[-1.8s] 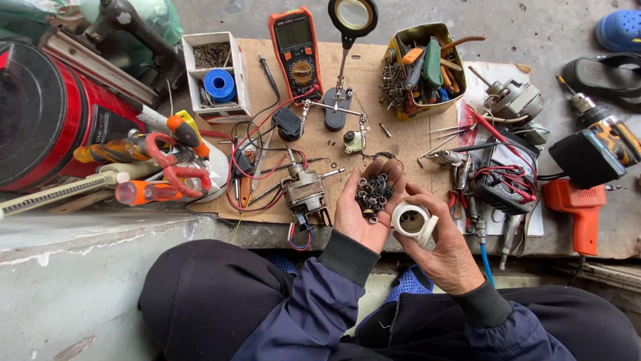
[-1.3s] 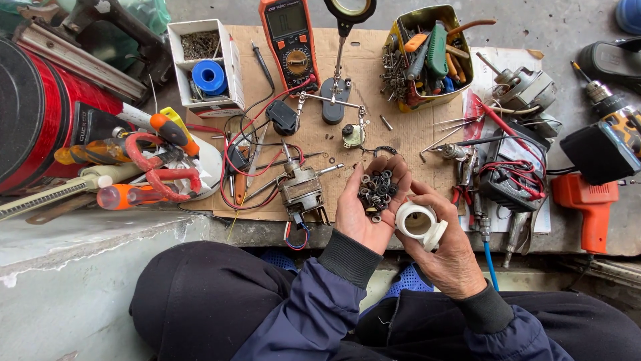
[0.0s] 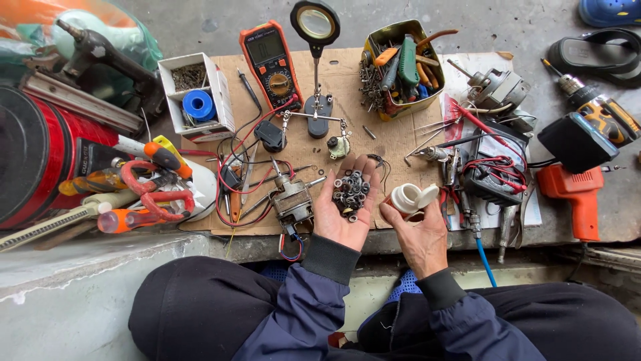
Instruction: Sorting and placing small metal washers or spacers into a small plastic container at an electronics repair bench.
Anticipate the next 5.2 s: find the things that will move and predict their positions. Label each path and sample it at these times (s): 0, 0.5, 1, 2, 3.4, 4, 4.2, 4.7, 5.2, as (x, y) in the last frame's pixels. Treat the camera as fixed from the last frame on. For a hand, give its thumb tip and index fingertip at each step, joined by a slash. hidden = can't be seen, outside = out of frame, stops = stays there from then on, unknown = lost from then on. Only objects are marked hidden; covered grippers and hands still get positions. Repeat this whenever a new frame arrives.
small plastic bottle with white flip lid: (406, 202) (385, 221) (360, 209) (341, 199) (384, 199) hidden hidden hidden hidden
handful of small metal washers and spacers: (351, 194) (342, 198) (334, 184) (326, 175) (349, 184) stops
left hand: (332, 170)/(351, 158) (324, 174)/(345, 163) (302, 163)/(346, 158) (285, 150)/(340, 152) (335, 163)/(357, 155) (337, 163)/(359, 151) stops
right hand: (381, 211)/(409, 191) (367, 234)/(386, 200) (350, 231)/(357, 192) (343, 216)/(352, 179) (385, 195)/(394, 182) (356, 185)/(360, 179) (358, 188)/(361, 181) (363, 184)/(365, 176) (355, 194)/(360, 186)

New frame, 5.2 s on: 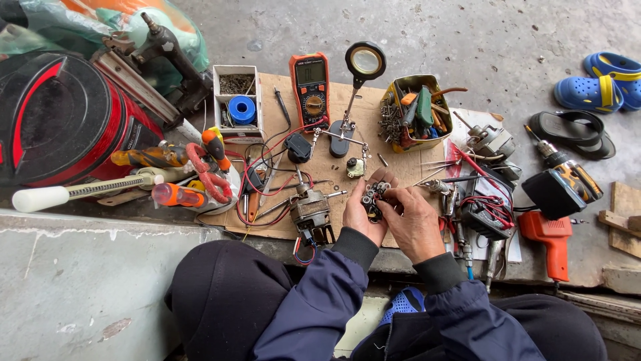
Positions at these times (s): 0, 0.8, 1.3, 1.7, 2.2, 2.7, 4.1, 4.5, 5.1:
small plastic bottle with white flip lid: hidden hidden (405, 207) (405, 207) (410, 210) (409, 231) (384, 214) (390, 216) (394, 222)
handful of small metal washers and spacers: (374, 198) (372, 197) (369, 200) (369, 198) (363, 200) (371, 204) (363, 183) stops
left hand: (363, 179)/(383, 171) (358, 178)/(376, 169) (355, 180)/(373, 173) (355, 179)/(373, 171) (349, 179)/(367, 172) (356, 179)/(379, 174) (331, 153)/(381, 170) (330, 149)/(380, 162) (339, 141)/(387, 169)
right hand: (379, 202)/(385, 195) (396, 188)/(394, 187) (404, 137)/(407, 139) (416, 137)/(417, 136) (396, 226)/(426, 206) (379, 241)/(398, 217) (366, 227)/(385, 196) (364, 223)/(386, 193) (367, 235)/(381, 185)

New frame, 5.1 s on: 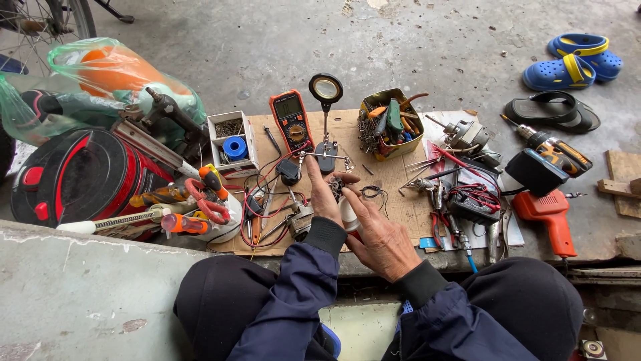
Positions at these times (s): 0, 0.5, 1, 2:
left hand: (306, 159)/(356, 175) (306, 158)/(357, 177) (308, 160)/(358, 179) (296, 169)/(349, 171)
right hand: (344, 235)/(343, 188) (347, 230)/(355, 201) (349, 231)/(357, 204) (342, 223)/(353, 198)

